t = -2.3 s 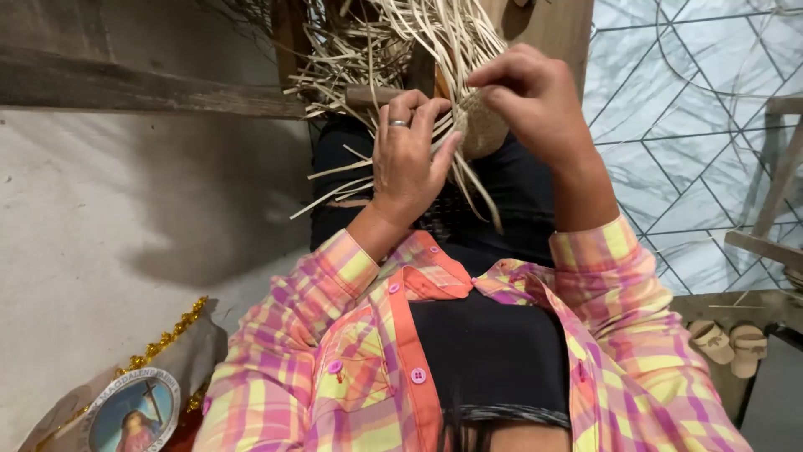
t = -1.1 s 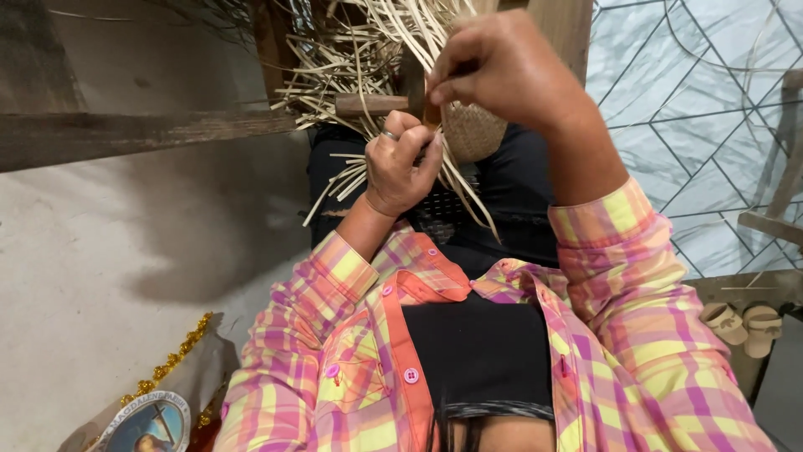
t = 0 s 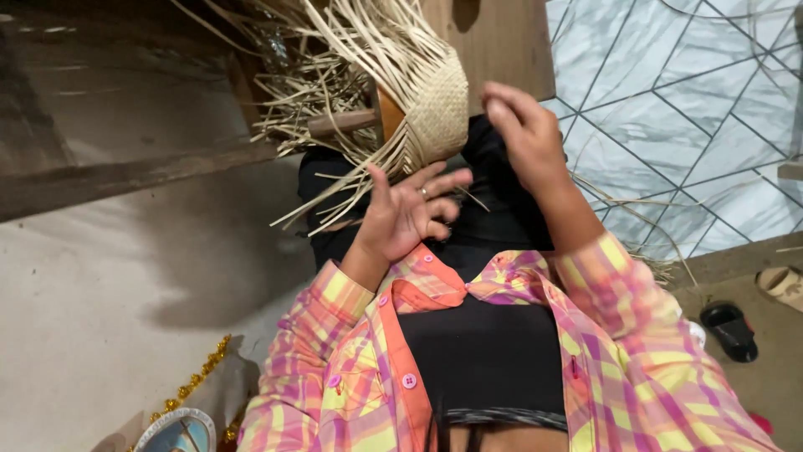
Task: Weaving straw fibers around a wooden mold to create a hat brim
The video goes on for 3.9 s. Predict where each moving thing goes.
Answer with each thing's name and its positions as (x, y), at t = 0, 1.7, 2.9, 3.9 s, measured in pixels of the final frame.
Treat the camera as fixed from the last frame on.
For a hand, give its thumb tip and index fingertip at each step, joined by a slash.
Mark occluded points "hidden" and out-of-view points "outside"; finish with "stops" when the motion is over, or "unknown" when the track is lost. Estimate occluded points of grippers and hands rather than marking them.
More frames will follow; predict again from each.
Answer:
partly woven straw hat on wooden mold: (417, 103) (491, 94) (474, 109) (403, 118)
dark wooden door frame: (132, 173) (132, 173) (132, 173) (156, 143)
left hand: (368, 162)/(447, 162) (386, 150)/(394, 142) (372, 185)/(356, 157) (205, 139)/(97, 179)
right hand: (489, 114)/(480, 100) (514, 99)/(501, 62) (520, 86)/(505, 59) (565, 63)/(557, 58)

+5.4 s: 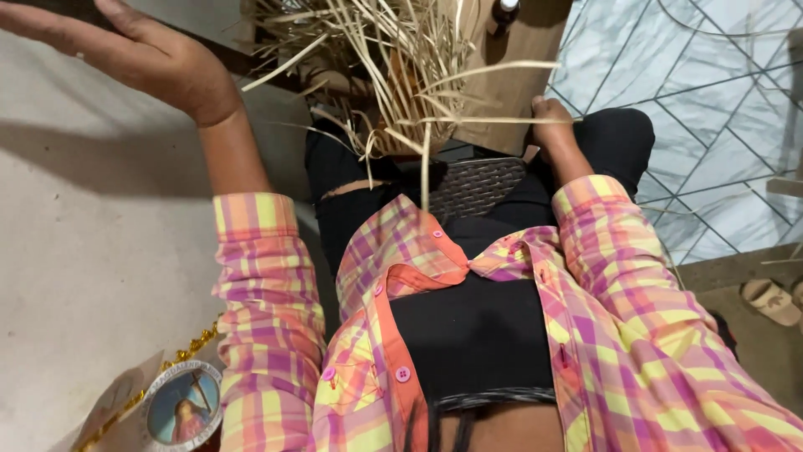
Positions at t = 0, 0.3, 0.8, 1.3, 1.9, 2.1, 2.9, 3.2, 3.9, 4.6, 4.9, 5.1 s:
partly woven straw hat on wooden mold: (408, 85) (408, 85) (408, 85) (431, 68) (560, 37) (573, 5) (510, 66) (486, 81) (541, 50) (528, 34) (493, 48) (477, 46)
dark wooden door frame: (157, 31) (190, 17) stops
left hand: (100, 9)/(14, 18) (305, 142)/(264, 101) (368, 145)/(323, 93) (339, 80)/(365, 106) (421, 108)/(437, 114) (417, 107)/(435, 128) (385, 101)/(387, 87) (385, 95)/(392, 111) (387, 123)/(398, 94) (424, 149)/(415, 132) (435, 157)/(426, 148) (440, 158)/(431, 153)
right hand: (540, 99)/(537, 111) (523, 114)/(534, 85) (493, 117)/(488, 108) (467, 82)/(464, 56) (517, 48)/(534, 14) (491, 42)/outside (518, 85)/(513, 53) (522, 85)/(507, 66) (532, 97)/(525, 56) (523, 108)/(530, 96) (501, 119)/(505, 109) (477, 133)/(484, 124)

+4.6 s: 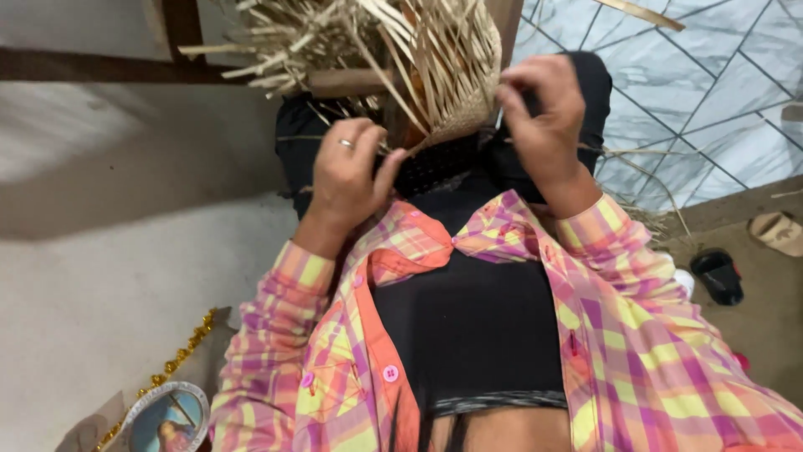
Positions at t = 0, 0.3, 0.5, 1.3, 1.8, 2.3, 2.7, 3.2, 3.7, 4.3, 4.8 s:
left hand: (399, 147)/(386, 130) (413, 152)/(402, 145) (418, 153)/(407, 149) (430, 143)/(393, 150) (426, 150)/(411, 154) (414, 160)/(407, 156) (397, 168)/(394, 161) (391, 151)/(394, 137) (429, 136)/(411, 132) (431, 139)/(409, 129) (430, 139)/(403, 131)
right hand: (501, 88)/(507, 75) (479, 104)/(481, 93) (455, 122)/(460, 113) (507, 83)/(495, 49) (481, 115)/(509, 65) (398, 150)/(443, 61) (416, 139)/(455, 61) (414, 132)/(449, 47) (453, 123)/(451, 111) (434, 122)/(444, 123) (464, 164)/(463, 164)

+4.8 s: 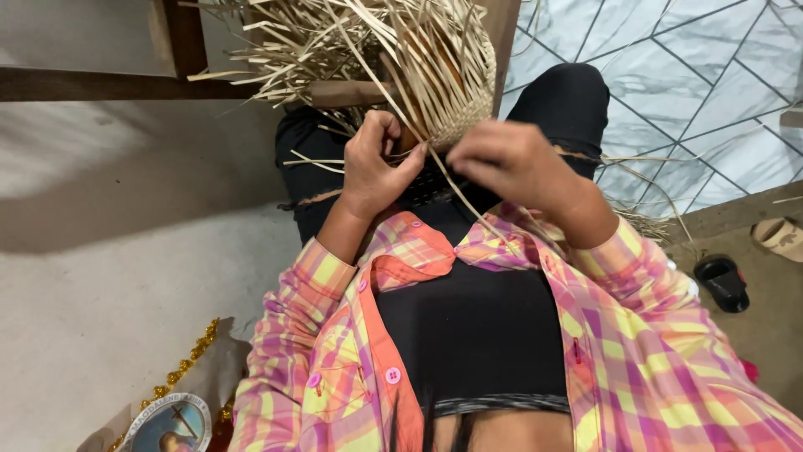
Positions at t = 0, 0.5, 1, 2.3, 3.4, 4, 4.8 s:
partly woven straw hat on wooden mold: (439, 82) (439, 79) (439, 76) (475, 71) (437, 72) (437, 59) (436, 65)
left hand: (423, 142)/(396, 135) (424, 147)/(394, 132) (422, 137)/(379, 48) (458, 68)/(462, 53) (437, 139)/(385, 68) (434, 125)/(423, 51) (441, 123)/(422, 45)
right hand: (457, 165)/(455, 165) (452, 96)/(450, 84) (475, 102)/(491, 82) (466, 98)/(470, 72) (470, 102)/(453, 67) (450, 130)/(450, 99) (434, 129)/(437, 117)

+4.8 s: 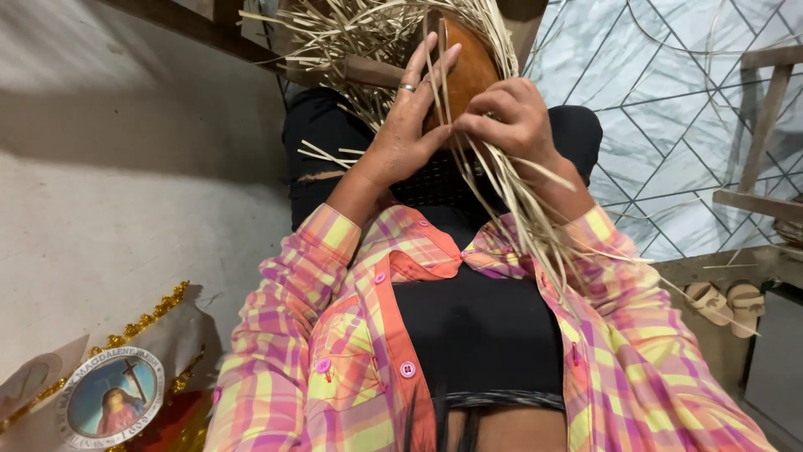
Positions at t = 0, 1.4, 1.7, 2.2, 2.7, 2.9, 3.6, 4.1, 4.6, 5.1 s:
partly woven straw hat on wooden mold: (464, 73) (465, 70) (464, 71) (461, 73) (455, 72) (453, 72) stops
left hand: (452, 131)/(457, 50) (457, 120)/(453, 34) (461, 114)/(449, 30) (460, 109)/(442, 29) (453, 108)/(457, 22) (460, 110)/(461, 19) (450, 103)/(468, 17) (458, 102)/(460, 14) (453, 99)/(464, 11) (462, 98)/(463, 8)
right hand: (451, 133)/(456, 123) (459, 119)/(469, 105) (469, 138)/(469, 125) (469, 130)/(477, 124) (468, 110)/(467, 98) (470, 130)/(472, 121) (475, 128)/(472, 116) (479, 127)/(479, 117) (478, 93)/(481, 76) (499, 122)/(498, 112)

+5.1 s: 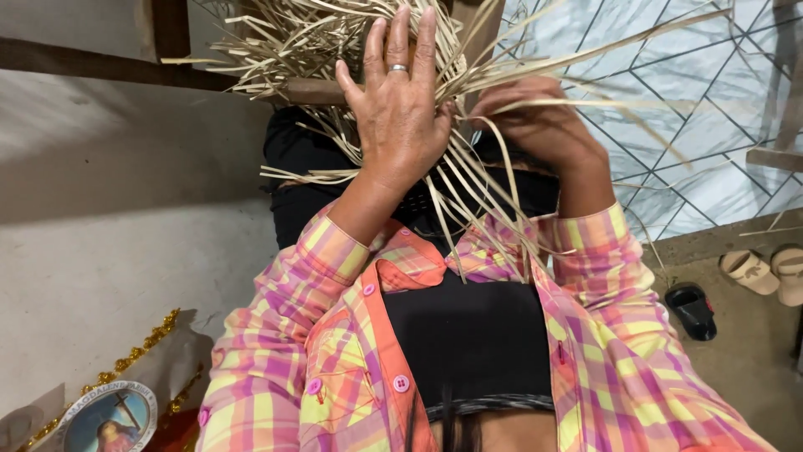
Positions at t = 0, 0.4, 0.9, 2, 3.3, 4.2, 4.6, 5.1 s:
partly woven straw hat on wooden mold: (420, 78) (422, 79) (418, 91) (439, 84) (441, 79) stops
right hand: (480, 122)/(477, 112) (472, 132)/(461, 122) (497, 172)/(482, 177) (475, 111)/(475, 103) (477, 114)/(475, 105) (511, 78)/(504, 47) (493, 83)/(475, 79) (479, 60)/(488, 64)

